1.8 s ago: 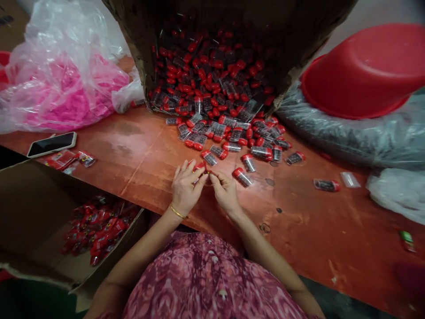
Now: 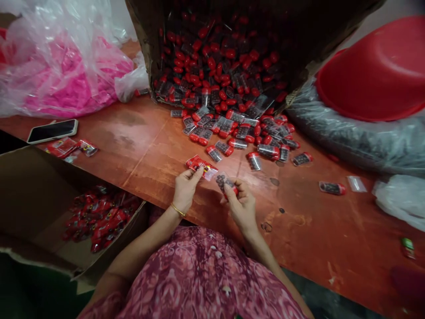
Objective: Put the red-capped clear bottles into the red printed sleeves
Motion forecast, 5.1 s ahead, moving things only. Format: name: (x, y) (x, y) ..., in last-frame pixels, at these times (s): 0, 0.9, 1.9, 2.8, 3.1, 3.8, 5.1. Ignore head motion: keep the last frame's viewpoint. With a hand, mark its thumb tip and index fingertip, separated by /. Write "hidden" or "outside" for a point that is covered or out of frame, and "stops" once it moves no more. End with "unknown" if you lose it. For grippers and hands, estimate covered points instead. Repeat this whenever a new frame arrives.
red-capped clear bottle: (226, 184) (235, 189) (238, 196) (235, 180) (229, 179) (227, 178) hidden
red printed sleeve: (208, 171) (204, 169) (223, 179) (223, 167) (220, 165) (218, 171) hidden
red-capped clear bottle: (254, 161) (254, 161) (254, 161) (254, 161) (254, 161) (254, 161) (240, 167)
left hand: (206, 167)/(206, 170) (203, 166)/(202, 171) (227, 177)/(224, 181) (234, 177)/(231, 178) (224, 173)/(226, 184) (233, 177)/(233, 186) (198, 167)/(197, 162)
right hand: (226, 185)/(225, 182) (234, 192)/(231, 181) (238, 186)/(228, 203) (239, 184)/(233, 188) (235, 185)/(230, 190) (227, 186)/(223, 189) (238, 173)/(242, 163)

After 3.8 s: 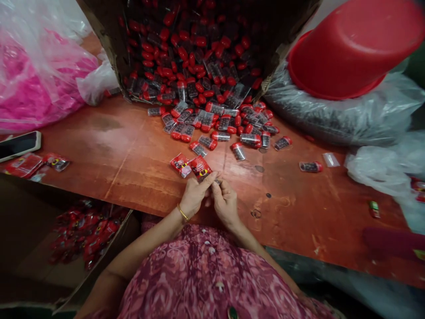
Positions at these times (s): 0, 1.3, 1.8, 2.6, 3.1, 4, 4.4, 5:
red-capped clear bottle: (238, 152) (225, 160) (228, 162) (228, 160) (227, 179) (220, 190) (221, 188) (217, 180)
red printed sleeve: hidden (184, 164) (198, 161) (194, 168) (197, 169) (197, 172) (200, 176) (202, 169)
left hand: (216, 173)/(218, 181) (182, 166)/(181, 161) (192, 166)/(193, 159) (199, 167)/(195, 170) (200, 165)/(196, 171) (201, 164)/(199, 170) (202, 165)/(200, 173) (213, 175)/(209, 174)
right hand: (212, 182)/(209, 186) (224, 166)/(226, 156) (201, 164)/(198, 164) (227, 162)/(229, 158) (226, 184)/(228, 181) (220, 194)/(222, 193) (219, 192)/(221, 190) (219, 182)/(217, 183)

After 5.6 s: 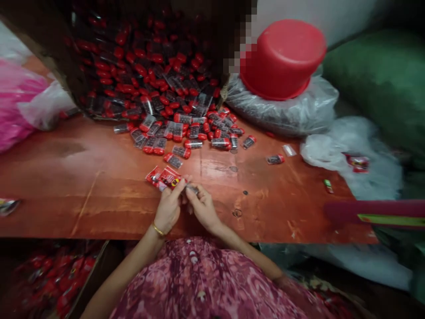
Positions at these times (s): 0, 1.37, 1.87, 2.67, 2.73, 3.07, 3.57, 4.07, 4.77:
red-capped clear bottle: (186, 186) (176, 189) hidden hidden hidden hidden hidden hidden hidden
red printed sleeve: (171, 179) (164, 185) hidden hidden hidden hidden hidden hidden hidden
red-capped clear bottle: (249, 142) (249, 142) (249, 140) (215, 168) (215, 168) (215, 168) (215, 168) (223, 176) (215, 199)
red printed sleeve: hidden hidden hidden (160, 178) (159, 179) (174, 175) (181, 182) (190, 179) (196, 185)
left hand: (188, 180)/(190, 179) (183, 192)/(181, 190) (52, 236)/(82, 223) (160, 180)/(160, 175) (161, 180)/(161, 174) (171, 183)/(167, 175) (182, 180)/(179, 182) (189, 177)/(185, 181) (195, 182)/(192, 184)
right hand: (188, 190)/(186, 193) (175, 196)/(180, 195) (252, 140)/(261, 136) (187, 183)/(186, 177) (176, 185)/(177, 180) (179, 176)/(178, 184) (200, 172)/(200, 171) (223, 184)/(225, 172) (222, 197)/(213, 198)

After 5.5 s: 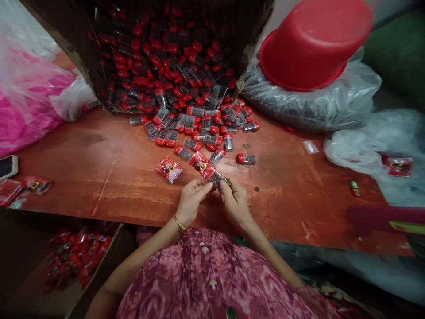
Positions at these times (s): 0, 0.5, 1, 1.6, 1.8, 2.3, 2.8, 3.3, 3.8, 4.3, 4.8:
red-capped clear bottle: (216, 177) (205, 176) (201, 177) (197, 182) (194, 179) (185, 189) (82, 233) hidden hidden hidden hidden
red printed sleeve: (205, 167) (195, 167) (191, 168) (186, 175) (186, 174) (180, 184) (72, 236) hidden hidden hidden hidden
red-capped clear bottle: (246, 159) (246, 159) (246, 159) (246, 159) (246, 159) (246, 159) (241, 163) (241, 164) (242, 165) (237, 164) (244, 167)
left hand: (211, 182)/(206, 183) (207, 172)/(207, 176) (201, 172)/(203, 181) (201, 176)/(200, 178) (202, 180)/(200, 182) (193, 190)/(196, 189) (92, 222)/(92, 221) (153, 183)/(150, 178) (174, 176)/(173, 174) (170, 173)/(169, 171) (180, 177)/(179, 173)
right hand: (222, 182)/(215, 179) (213, 181)/(208, 178) (203, 183)/(203, 179) (200, 189)/(205, 186) (197, 188)/(203, 184) (188, 199)/(198, 186) (237, 166)/(246, 157) (236, 168)/(241, 158) (236, 168)/(240, 159) (237, 167)/(241, 159) (239, 177)/(237, 163)

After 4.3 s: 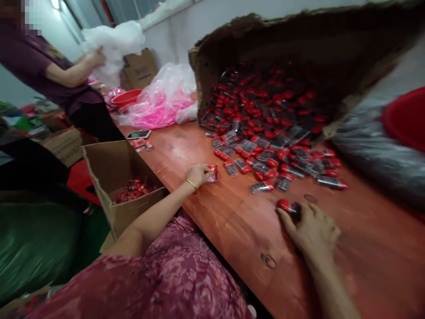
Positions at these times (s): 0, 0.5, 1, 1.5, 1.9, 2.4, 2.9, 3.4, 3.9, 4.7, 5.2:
red-capped clear bottle: (289, 208) (292, 210) (296, 211) (296, 211) (296, 211) (293, 208) (278, 221) (255, 213) (253, 208) (253, 195) (248, 192)
red printed sleeve: (212, 173) (218, 169) (245, 189) (244, 187) (246, 186) (241, 178) (251, 179) (246, 181) (247, 183) (250, 178) (243, 178)
left hand: (213, 173)/(214, 172) (218, 174)/(219, 173) (237, 190)/(235, 179) (247, 187)/(244, 192) (250, 187)/(245, 192) (247, 174)/(243, 180) (256, 173)/(251, 182) (250, 176)/(246, 186) (252, 177)/(249, 186) (258, 184)/(253, 195) (256, 182)/(252, 193)
right hand: (283, 207)/(296, 205) (275, 209)/(283, 198) (243, 191)/(240, 193) (247, 191)/(241, 193) (253, 191)/(248, 197) (283, 205)/(288, 193) (289, 219)/(276, 217) (264, 211)/(253, 214) (264, 207)/(253, 210) (263, 198)/(250, 203) (258, 192)/(251, 195)

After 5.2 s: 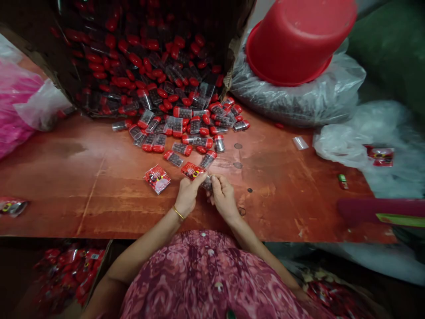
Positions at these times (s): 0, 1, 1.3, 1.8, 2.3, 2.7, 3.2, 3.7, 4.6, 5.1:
red-capped clear bottle: (205, 181) (202, 188) (204, 189) (214, 188) (199, 202) (213, 185) (227, 187) (217, 180) (213, 188) (211, 183)
red printed sleeve: (193, 172) (194, 172) (186, 167) (193, 165) (213, 166) (196, 164) (209, 174) (185, 165) (198, 172) (198, 170)
left hand: (209, 172)/(210, 182) (197, 167)/(195, 180) (190, 161)/(189, 174) (193, 155)/(195, 161) (216, 163)/(217, 173) (198, 158)/(200, 162) (213, 167)/(215, 178) (188, 156)/(187, 166) (203, 167)/(203, 176) (208, 173)/(208, 176)
right hand: (213, 178)/(208, 181) (207, 190)/(205, 189) (210, 192)/(207, 192) (224, 189)/(218, 193) (209, 204)/(202, 204) (222, 184)/(218, 186) (218, 180)/(217, 171) (218, 185)/(224, 172) (217, 196)/(218, 182) (210, 191)/(214, 180)

